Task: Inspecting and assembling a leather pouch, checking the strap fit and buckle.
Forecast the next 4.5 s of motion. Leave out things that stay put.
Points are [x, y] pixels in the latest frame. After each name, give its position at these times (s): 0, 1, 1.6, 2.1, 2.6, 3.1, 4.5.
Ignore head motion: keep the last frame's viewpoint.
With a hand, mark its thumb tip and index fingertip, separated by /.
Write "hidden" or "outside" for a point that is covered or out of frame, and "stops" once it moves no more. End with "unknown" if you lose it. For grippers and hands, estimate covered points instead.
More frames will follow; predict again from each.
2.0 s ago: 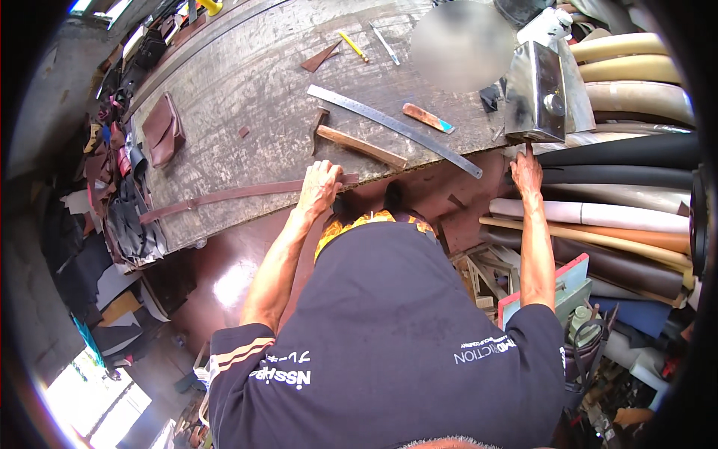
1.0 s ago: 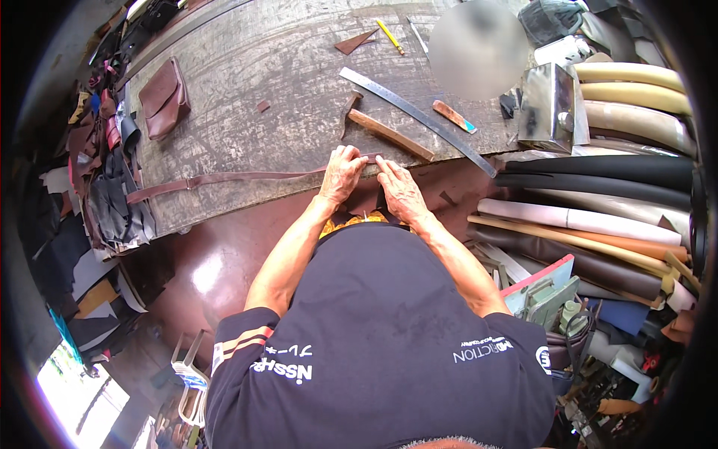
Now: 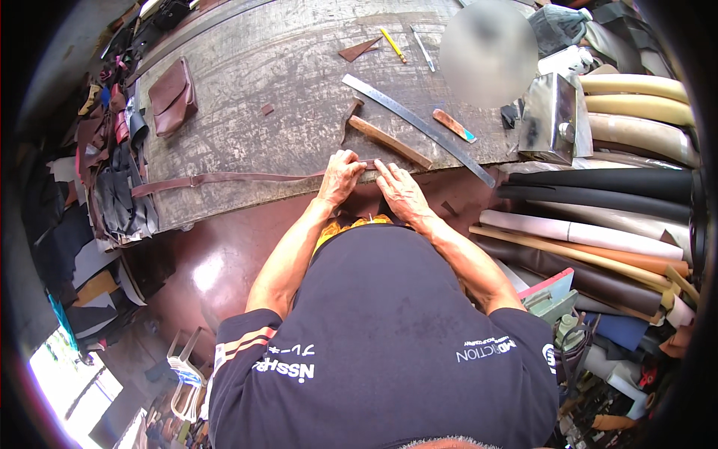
brown leather pouch with flap: [172, 97] [172, 97] [170, 91] [177, 92] [163, 85] [306, 113] [412, 130]
left hand: [363, 171]/[364, 166] [361, 164]/[357, 159] [177, 112]/[174, 102] [177, 98]/[176, 91] [121, 98]/[125, 95] [237, 122]/[244, 118] [371, 134]/[377, 129]
right hand: [386, 190]/[384, 180] [480, 183]/[482, 177] [472, 195]/[476, 187] [193, 107]/[204, 94] [243, 84]/[236, 72] [429, 108]/[419, 87] [514, 171]/[519, 166]

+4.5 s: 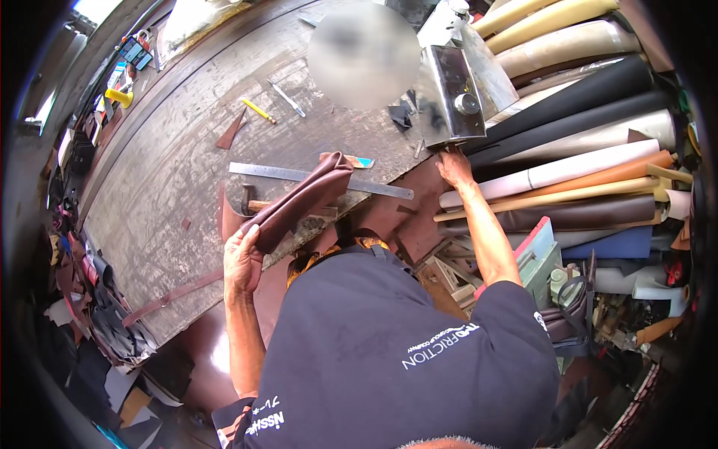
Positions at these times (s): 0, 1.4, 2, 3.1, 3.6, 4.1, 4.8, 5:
brown leather pouch with flap: [289, 207] [244, 242] [246, 241] [246, 232] stops
right hand: [437, 163]/[441, 155] [299, 248]/[287, 245] [302, 244]/[287, 238] [306, 247]/[292, 240] [304, 237]/[292, 229] [299, 245]/[285, 234] stops

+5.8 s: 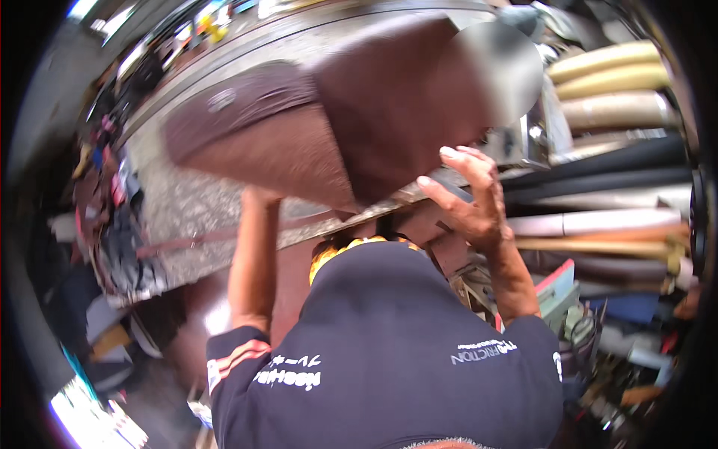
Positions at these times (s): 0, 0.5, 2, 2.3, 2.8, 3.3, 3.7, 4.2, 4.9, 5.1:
brown leather pouch with flap: [342, 118] [371, 124] [354, 149] [354, 146] [357, 147] [362, 151] [359, 147] stops
left hand: [286, 160]/[288, 124] [330, 140]/[342, 117] [322, 146]/[337, 141] [323, 145]/[336, 143] [322, 147]/[336, 143] [310, 142]/[322, 138] [323, 148]/[322, 134] [333, 155]/[328, 137] [335, 151]/[336, 139] [318, 134]/[333, 136]
right hand: [443, 191]/[430, 180] [501, 184]/[506, 179] [360, 170]/[352, 160] [361, 171]/[351, 163] [361, 175]/[352, 167] [482, 180]/[488, 172] [497, 186]/[502, 179] [503, 187]/[508, 183] [357, 164]/[354, 154] [355, 162]/[352, 150]

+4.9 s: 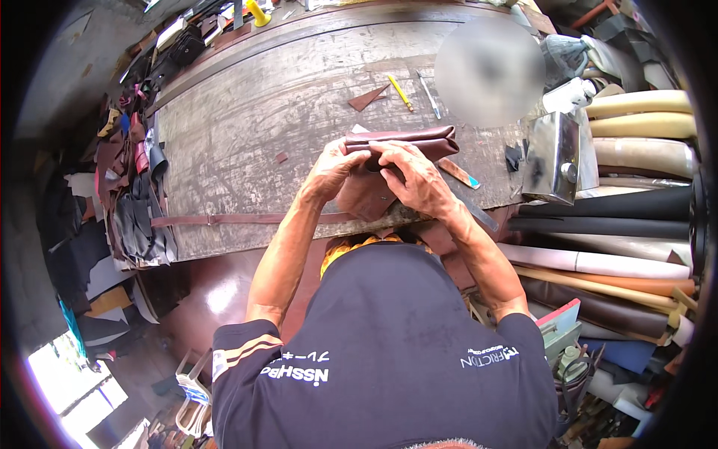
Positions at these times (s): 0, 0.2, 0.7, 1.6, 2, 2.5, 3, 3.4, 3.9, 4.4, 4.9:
brown leather pouch with flap: [393, 149] [390, 154] [390, 154] [390, 155] [391, 152] [393, 151] [380, 153] [312, 90] [281, 122] [188, 123] [154, 197]
left hand: [367, 155]/[370, 143] [352, 136]/[368, 139] [354, 137]/[366, 142] [357, 141]/[368, 146] [356, 142]/[367, 146] [355, 141]/[367, 144] [338, 137]/[358, 140] [200, 118]/[225, 103] [171, 123]/[213, 92] [143, 171]/[125, 159] [91, 286]/[82, 255]
right hand: [388, 173]/[387, 162] [386, 171]/[385, 158] [380, 183]/[379, 167] [390, 180]/[386, 169] [386, 184]/[375, 171] [387, 182]/[380, 168] [457, 237]/[461, 234] [466, 230]/[464, 221] [561, 164]/[575, 161] [535, 203]/[542, 204] [533, 197]/[540, 199]

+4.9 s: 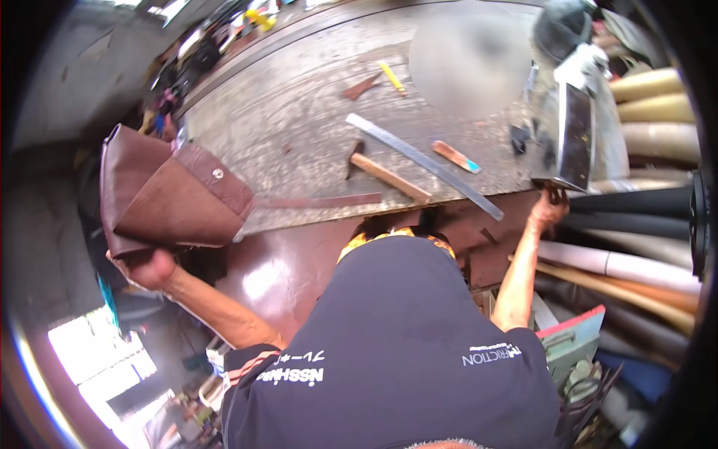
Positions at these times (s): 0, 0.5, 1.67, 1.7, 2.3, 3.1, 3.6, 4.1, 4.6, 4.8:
brown leather pouch with flap: [166, 193] [161, 288] [201, 354] [204, 356] [245, 413] outside outside outside outside outside
brown leather strap with buckle: [286, 203] [286, 203] [263, 191] [261, 191] [177, 254] [243, 387] [277, 429] outside outside outside
left hand: [116, 256]/[111, 235] [135, 329]/[132, 308] [193, 388]/[197, 377] [195, 390]/[199, 380] [260, 439]/[248, 428] outside outside outside outside outside
right hand: [545, 181]/[556, 183] [424, 220]/[428, 217] [240, 210]/[238, 196] [236, 209]/[235, 195] [148, 300]/[143, 289] [231, 411]/[231, 407] [270, 445]/[270, 443] outside outside outside

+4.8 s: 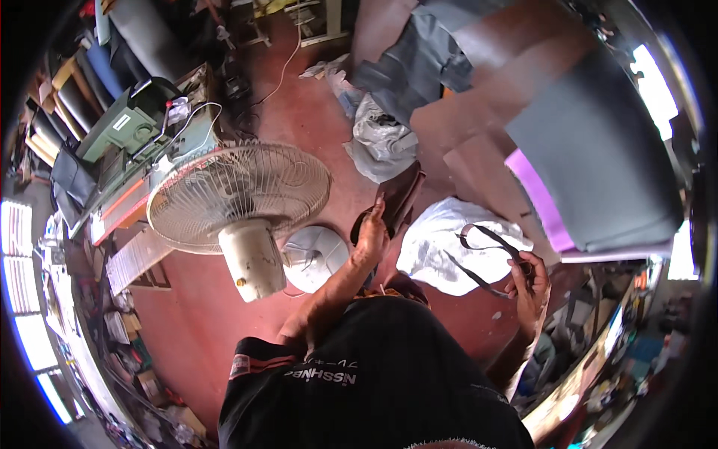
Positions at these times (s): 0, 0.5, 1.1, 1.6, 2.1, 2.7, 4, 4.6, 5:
brown leather pouch with flap: [397, 198] [355, 100] [261, 54] [252, 11] outside outside [283, 51] [262, 97] [262, 112]
brown leather strap with buckle: [496, 247] [437, 90] [346, 19] outside outside outside hidden hidden hidden
left hand: [378, 199]/[397, 201] [325, 108]/[341, 100] [242, 62]/[256, 53] [237, 12]/[247, 13] outside outside [299, 42]/[287, 46] [281, 90]/[276, 88] [283, 106]/[269, 116]
right hand: [514, 268]/[519, 257] [450, 92]/[448, 85] [354, 11]/[355, 11] outside outside outside/[294, 1] [271, 54]/[270, 63] [255, 95]/[256, 102] [249, 107]/[250, 118]

